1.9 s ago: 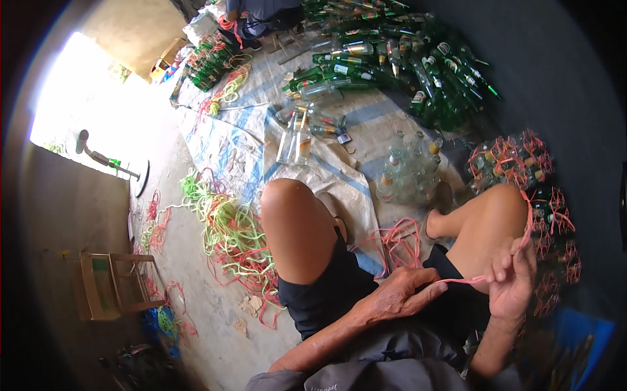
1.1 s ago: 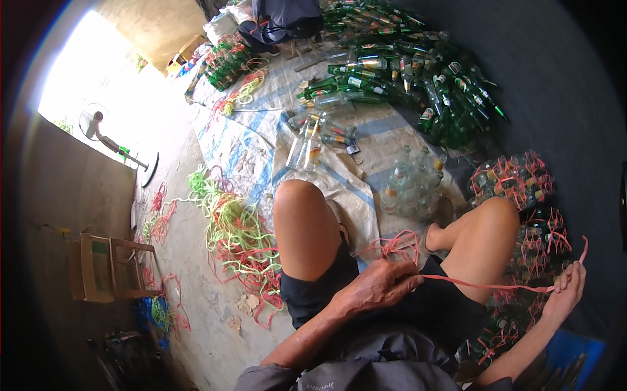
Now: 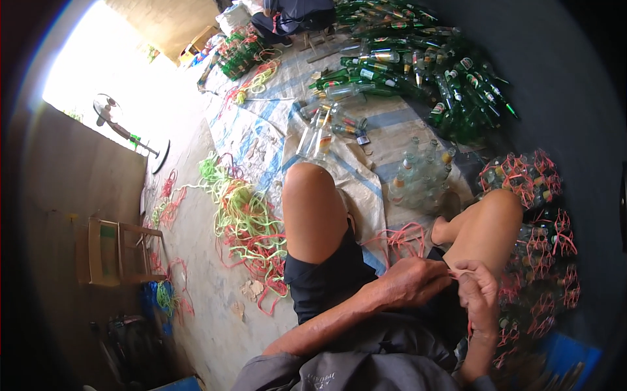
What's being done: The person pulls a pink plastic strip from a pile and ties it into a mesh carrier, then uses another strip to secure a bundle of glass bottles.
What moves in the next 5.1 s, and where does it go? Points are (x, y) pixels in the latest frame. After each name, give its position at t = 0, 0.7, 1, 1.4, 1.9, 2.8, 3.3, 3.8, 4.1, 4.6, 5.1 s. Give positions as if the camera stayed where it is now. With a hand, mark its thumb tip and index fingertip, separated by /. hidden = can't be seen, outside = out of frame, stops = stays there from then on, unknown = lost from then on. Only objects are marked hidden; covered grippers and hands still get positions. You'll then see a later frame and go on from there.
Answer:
pink plastic strip: (457, 273) (511, 270) (514, 236) (481, 243) (489, 259) (484, 252) (488, 259) (563, 249) (510, 241) (505, 248) (559, 278)
left hand: (448, 283)/(442, 278) (424, 260)/(422, 260) (426, 263)/(423, 260) (454, 286)/(455, 279) (442, 265)/(439, 262) (452, 287)/(450, 281) (429, 270)/(426, 265) (418, 249)/(416, 251) (449, 277)/(447, 273) (446, 273)/(443, 268) (419, 247)/(415, 246)
right hand: (464, 275)/(459, 269) (585, 279)/(587, 263) (564, 266)/(563, 254) (470, 275)/(466, 267) (527, 262)/(524, 270) (475, 275)/(474, 271) (503, 280)/(499, 283) (573, 288)/(568, 287) (503, 275)/(500, 272) (491, 281)/(488, 284) (574, 294)/(571, 291)

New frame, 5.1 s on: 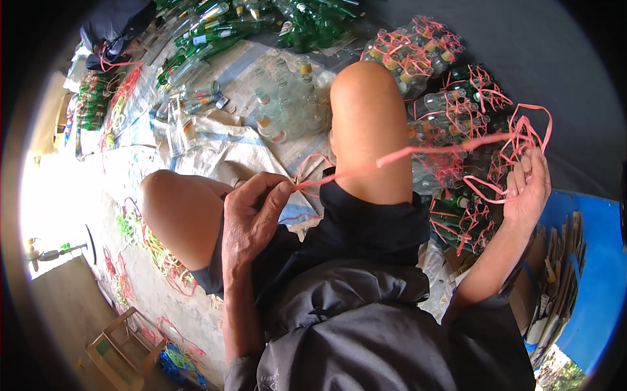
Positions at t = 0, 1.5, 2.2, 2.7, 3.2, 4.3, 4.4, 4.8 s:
pink plastic strip: (505, 140) (477, 109) (363, 129) (453, 108) (425, 97) (480, 108) (457, 101) (359, 128)
left hand: (287, 188)/(287, 187) (294, 171)/(292, 174) (347, 169)/(341, 170) (280, 157)/(282, 162) (320, 170)/(316, 170) (269, 162)/(271, 164) (295, 166)/(293, 167) (346, 184)/(342, 183)
right hand: (535, 150)/(528, 148) (512, 137)/(501, 134) (351, 178)/(350, 174) (520, 119)/(508, 119) (459, 130)/(435, 125) (530, 126)/(519, 126) (492, 126)/(476, 124) (358, 169)/(351, 156)

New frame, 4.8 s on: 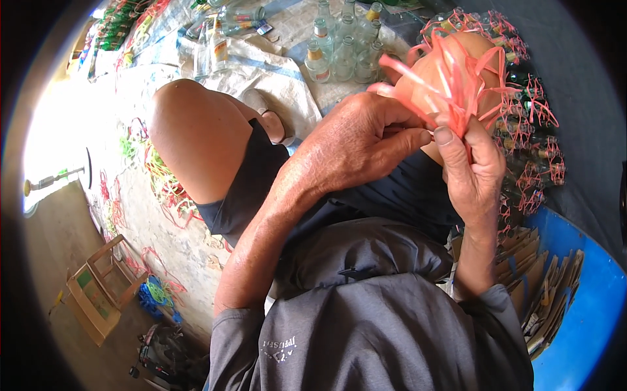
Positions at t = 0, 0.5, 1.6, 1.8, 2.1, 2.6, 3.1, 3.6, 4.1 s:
pink plastic strip: (456, 88) (471, 99) (548, 120) (545, 118) (542, 122) (541, 133) (531, 143) (505, 128) (456, 118)
left hand: (425, 140)/(414, 138) (396, 108)/(383, 113) (377, 119)/(364, 125) (362, 118)/(350, 125) (339, 110)/(337, 123) (288, 106)/(298, 118) (286, 84)/(294, 102) (316, 34)/(328, 54) (386, 55)/(384, 71)
right hand: (445, 129)/(436, 113) (495, 126)/(483, 124) (555, 150)/(544, 146) (552, 150)/(541, 146) (547, 150)/(536, 146) (536, 157)/(528, 153) (526, 162)/(517, 160) (501, 147)/(490, 146) (450, 135)/(442, 138)

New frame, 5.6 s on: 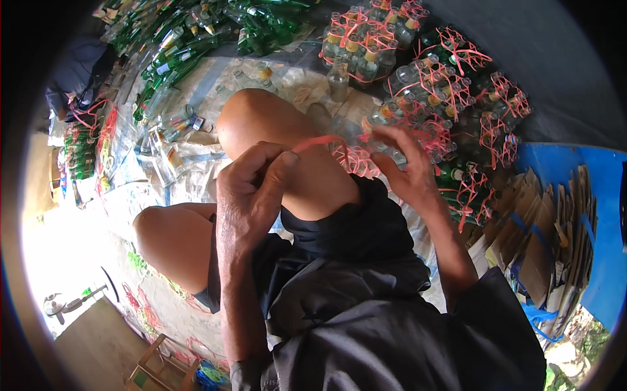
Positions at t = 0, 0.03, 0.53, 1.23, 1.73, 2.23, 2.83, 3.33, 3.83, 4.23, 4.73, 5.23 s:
pink plastic strip: (338, 147) (337, 146) (303, 142) (314, 150) (309, 158) (304, 191) (302, 204) stops
left hand: (290, 155)/(289, 157) (292, 155)/(290, 157) (263, 160)/(266, 172) (217, 194)/(229, 213) (205, 203)/(225, 215) (271, 210)/(281, 208) (285, 224)/(290, 222) (284, 229)/(292, 231) stops
right hand: (377, 160)/(381, 136) (372, 156)/(376, 126) (345, 137)/(339, 140) (427, 107)/(418, 111) (423, 127)/(420, 136) (361, 184)/(349, 134) (316, 193)/(321, 195) (323, 183)/(330, 185) (331, 174)/(335, 177) (328, 174)/(333, 175) (332, 172)/(337, 175) (333, 168)/(340, 173)

